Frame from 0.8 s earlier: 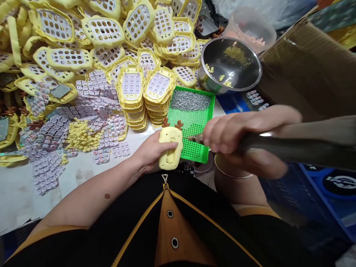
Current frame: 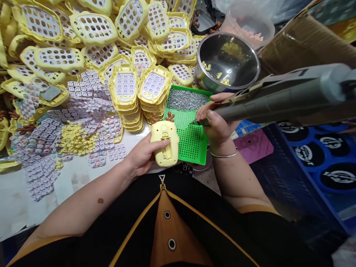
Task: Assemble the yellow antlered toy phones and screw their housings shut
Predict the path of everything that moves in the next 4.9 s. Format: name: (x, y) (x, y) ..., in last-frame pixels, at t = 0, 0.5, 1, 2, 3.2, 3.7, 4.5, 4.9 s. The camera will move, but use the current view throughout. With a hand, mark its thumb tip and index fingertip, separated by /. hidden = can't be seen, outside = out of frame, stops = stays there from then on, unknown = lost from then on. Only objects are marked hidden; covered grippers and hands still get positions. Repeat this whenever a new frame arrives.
yellow antlered toy phone: (165, 142) (165, 140) (164, 140) (166, 141) (166, 140) (166, 140) (126, 157) (94, 208)
grey electric screwdriver: (275, 98) (285, 143) (286, 181) (274, 108) (275, 229) (264, 211) (294, 249) (218, 199)
left hand: (172, 142)/(170, 130) (173, 138)/(169, 128) (173, 137)/(168, 128) (174, 139)/(170, 128) (174, 138)/(168, 129) (174, 138)/(169, 127) (108, 138)/(133, 149) (59, 216)/(102, 185)
right hand: (206, 115)/(212, 100) (248, 148)/(253, 133) (226, 187)/(232, 175) (205, 122)/(209, 107) (214, 225)/(223, 213) (182, 208)/(185, 205) (255, 249)/(271, 203) (166, 227)/(169, 222)

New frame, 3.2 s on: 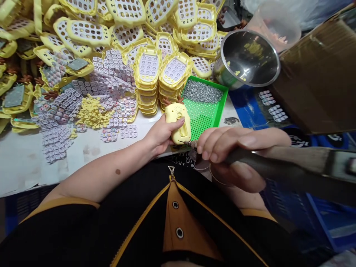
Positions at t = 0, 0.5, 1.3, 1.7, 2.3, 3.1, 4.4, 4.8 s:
yellow antlered toy phone: (179, 122) (178, 122) (141, 130) (113, 163) (67, 200) hidden hidden hidden
grey electric screwdriver: hidden (275, 159) hidden (194, 168) stops
yellow antlered back housing with circuit board: hidden hidden hidden hidden hidden outside (92, 157) (81, 149)
left hand: (187, 120)/(182, 113) (187, 120)/(183, 111) (127, 109)/(149, 122) (86, 158)/(121, 146) (63, 206)/(68, 188) (22, 121)/(4, 115) (73, 159)/(103, 143) (54, 148)/(94, 139)
right hand: (230, 172)/(246, 151) (199, 163)/(205, 155) (263, 194)/(283, 161) (173, 191)/(180, 181) (94, 191)/(93, 175) (108, 169)/(106, 171) (85, 156)/(98, 146) (143, 91)/(141, 93)

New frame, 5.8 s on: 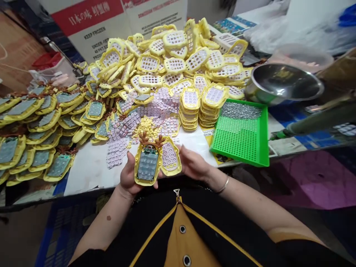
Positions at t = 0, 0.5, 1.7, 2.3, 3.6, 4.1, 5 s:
yellow antlered back housing with circuit board: (147, 164) (153, 156) (156, 143) (159, 145) (162, 151) (174, 146) (176, 147)
yellow front shell with keypad: (170, 156) (173, 151) (162, 144) (164, 146) (164, 149) (173, 149) (175, 146)
left hand: (129, 153)/(156, 152) (132, 143)/(159, 144) (159, 142)/(158, 135) (163, 145)/(160, 137) (152, 146)/(162, 135) (174, 139)/(168, 135) (175, 148)/(173, 141)
right hand: (180, 145)/(164, 145) (180, 153)/(168, 147) (162, 161)/(162, 138) (165, 162)/(162, 139) (166, 167)/(160, 143) (176, 150)/(169, 143) (177, 151)/(174, 143)

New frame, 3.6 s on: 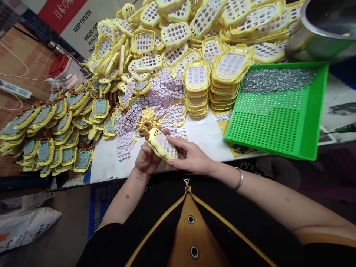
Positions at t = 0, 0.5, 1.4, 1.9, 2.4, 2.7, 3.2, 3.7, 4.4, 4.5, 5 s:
yellow antlered back housing with circuit board: (160, 147) (174, 140) (175, 142) (175, 142) (178, 144) (175, 144) (176, 144) (172, 145) (195, 138) (199, 136) (200, 131)
yellow front shell with keypad: (164, 143) (174, 142) (174, 140) (174, 140) (177, 142) (175, 142) (175, 141) (171, 143) (195, 136) (198, 134) (199, 129)
left hand: (143, 146)/(160, 128) (171, 134)/(168, 128) (173, 144)/(172, 135) (177, 147)/(177, 135) (176, 149)/(177, 137) (171, 150)/(173, 140) (166, 150)/(167, 141) (169, 150)/(168, 139) (193, 143)/(196, 131) (195, 143)/(198, 129) (193, 143)/(193, 128)
right hand: (166, 164)/(160, 137) (175, 145)/(171, 136) (176, 147)/(173, 138) (180, 144)/(182, 125) (176, 142)/(182, 139) (175, 143)/(180, 140) (182, 145)/(182, 135) (176, 147)/(174, 139) (199, 143)/(195, 130) (202, 140)/(199, 128) (211, 125)/(203, 119)

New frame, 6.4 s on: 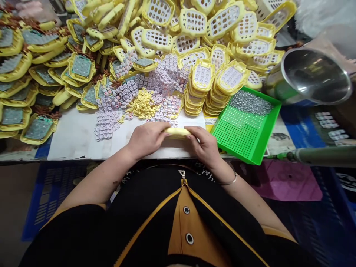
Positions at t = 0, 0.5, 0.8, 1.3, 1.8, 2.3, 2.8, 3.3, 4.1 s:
grey electric screwdriver: (323, 156) (323, 156) (323, 156) outside outside outside hidden outside outside
yellow antlered back housing with circuit board: (177, 133) (183, 123) (188, 129) (228, 135) (228, 133) (231, 134) stops
yellow front shell with keypad: (177, 131) (183, 123) (188, 129) (228, 135) (228, 133) (231, 134) stops
left hand: (170, 134)/(171, 126) (183, 137)/(179, 105) (200, 121)/(200, 116) (244, 128)/(240, 126) (246, 125)/(238, 124) (248, 129)/(241, 125) (248, 131)/(243, 125) (252, 132)/(244, 126) (249, 128)/(241, 122)
right hand: (186, 135)/(181, 128) (187, 131)/(185, 121) (247, 148)/(251, 137) outside (308, 97)/(318, 86) (322, 95)/(341, 82) outside (330, 112)/(347, 107) (301, 99)/(315, 86)

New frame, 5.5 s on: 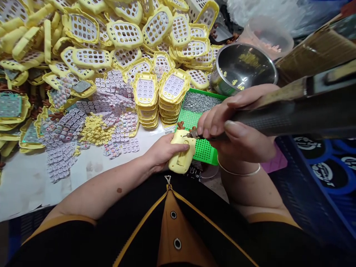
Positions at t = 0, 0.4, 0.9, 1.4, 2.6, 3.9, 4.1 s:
grey electric screwdriver: (289, 110) (235, 127) (239, 126) (301, 105) (293, 91) (317, 185) (310, 121)
yellow antlered back housing with circuit board: (182, 151) (182, 153) (181, 155) (177, 141) (176, 137) stops
yellow front shell with keypad: (182, 151) (182, 153) (181, 155) (177, 141) (176, 137) stops
left hand: (193, 147)/(192, 138) (191, 151)/(190, 143) (190, 153)/(190, 147) (184, 135)/(182, 124) (180, 133)/(178, 123) (184, 132)/(181, 121) (184, 132)/(180, 122)
right hand: (227, 130)/(236, 105) (210, 134)/(216, 118) (206, 145)/(213, 137) (262, 111)/(266, 94) (220, 110)/(226, 99) (248, 186)/(260, 174) (239, 126)/(251, 112)

